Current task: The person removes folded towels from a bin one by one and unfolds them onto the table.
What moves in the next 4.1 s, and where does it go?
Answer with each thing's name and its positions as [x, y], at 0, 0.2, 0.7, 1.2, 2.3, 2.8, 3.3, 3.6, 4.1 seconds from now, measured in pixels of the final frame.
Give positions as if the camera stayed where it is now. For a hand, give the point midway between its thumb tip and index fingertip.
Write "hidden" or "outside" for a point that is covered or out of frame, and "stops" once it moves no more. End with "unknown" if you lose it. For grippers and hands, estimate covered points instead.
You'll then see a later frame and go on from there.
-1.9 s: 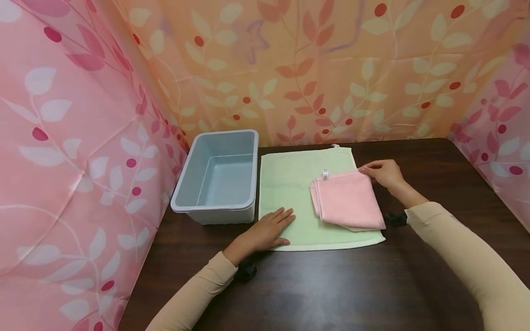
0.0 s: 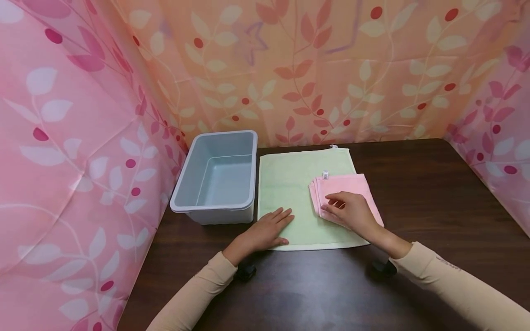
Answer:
pink towel: [344, 198] [344, 198] [345, 200] [345, 199] [352, 198] [371, 200] [375, 203] stops
right hand: [324, 204] [320, 215] [321, 216] [335, 203] [391, 192] [439, 209] [448, 224] [451, 226] [427, 185]

